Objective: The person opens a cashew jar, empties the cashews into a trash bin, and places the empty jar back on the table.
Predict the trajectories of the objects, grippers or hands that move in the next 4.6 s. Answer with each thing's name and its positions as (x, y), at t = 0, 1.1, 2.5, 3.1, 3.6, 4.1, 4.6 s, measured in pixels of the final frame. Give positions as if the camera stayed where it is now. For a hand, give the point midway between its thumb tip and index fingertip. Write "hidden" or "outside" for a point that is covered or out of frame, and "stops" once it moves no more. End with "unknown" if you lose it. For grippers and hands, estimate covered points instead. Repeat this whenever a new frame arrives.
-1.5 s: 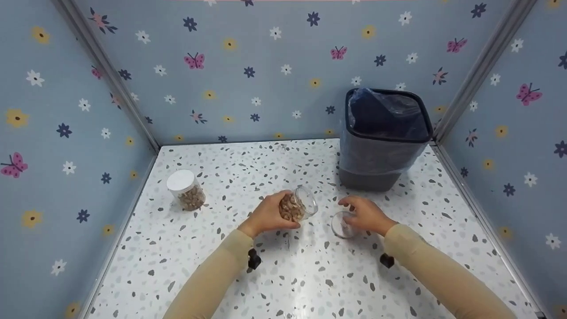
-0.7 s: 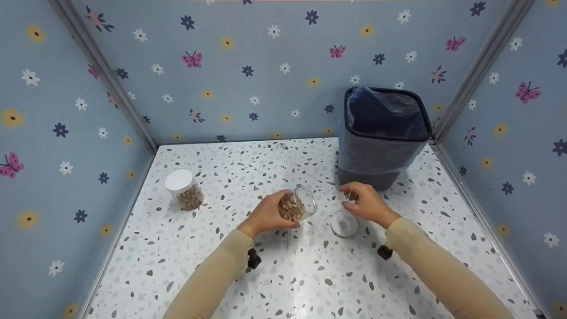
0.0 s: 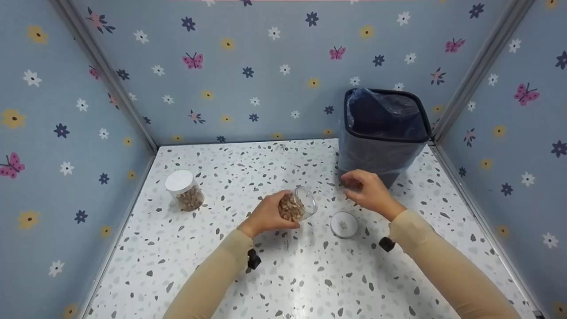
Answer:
right hand: (337, 181) (343, 163) (361, 144) (376, 138) (391, 132) (404, 127) (412, 118)

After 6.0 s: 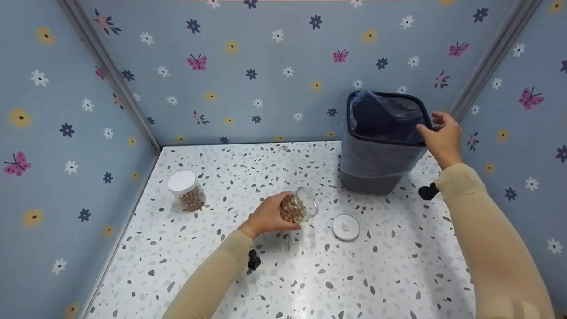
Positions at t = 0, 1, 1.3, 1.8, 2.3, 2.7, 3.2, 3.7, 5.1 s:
clear plastic cashew jar: (299, 206) (300, 198) (301, 192) (302, 180) (302, 167) (306, 160) (308, 151) (310, 143) (323, 125)
left hand: (293, 207) (294, 200) (295, 193) (297, 182) (297, 169) (300, 163) (303, 153) (304, 143) (315, 126)

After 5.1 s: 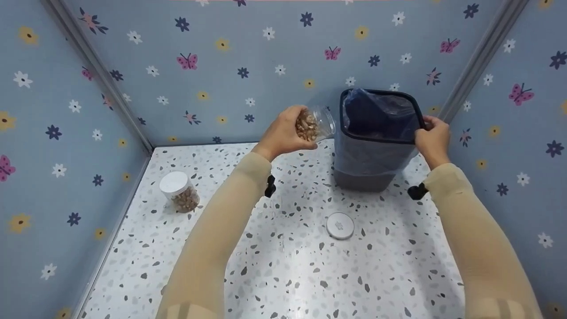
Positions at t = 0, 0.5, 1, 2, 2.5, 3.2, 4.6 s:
clear plastic cashew jar: (315, 124) (320, 117) (326, 114) (337, 111) (341, 112) (346, 111) (350, 112)
left hand: (308, 125) (314, 117) (318, 114) (328, 106) (335, 104) (336, 102) (340, 103)

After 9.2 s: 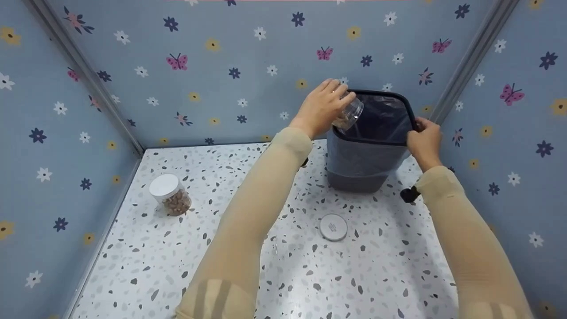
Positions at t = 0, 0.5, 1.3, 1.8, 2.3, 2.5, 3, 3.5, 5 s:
clear plastic cashew jar: (347, 111) (348, 112) (348, 112) (349, 112) (350, 113) (350, 113) (348, 111) (340, 106) (328, 113)
left hand: (339, 102) (341, 104) (340, 99) (340, 100) (345, 103) (345, 101) (341, 99) (329, 99) (318, 111)

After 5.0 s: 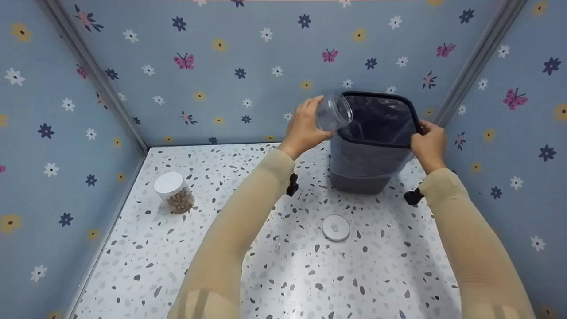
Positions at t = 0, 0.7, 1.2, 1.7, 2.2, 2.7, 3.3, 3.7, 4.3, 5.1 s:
clear plastic cashew jar: (333, 113) (327, 123) (321, 134) (313, 145) (305, 153) (301, 164) (299, 177) (296, 183) (296, 192) (295, 199)
left hand: (323, 112) (317, 122) (312, 133) (304, 142) (297, 151) (293, 162) (291, 175) (289, 180) (288, 189) (287, 197)

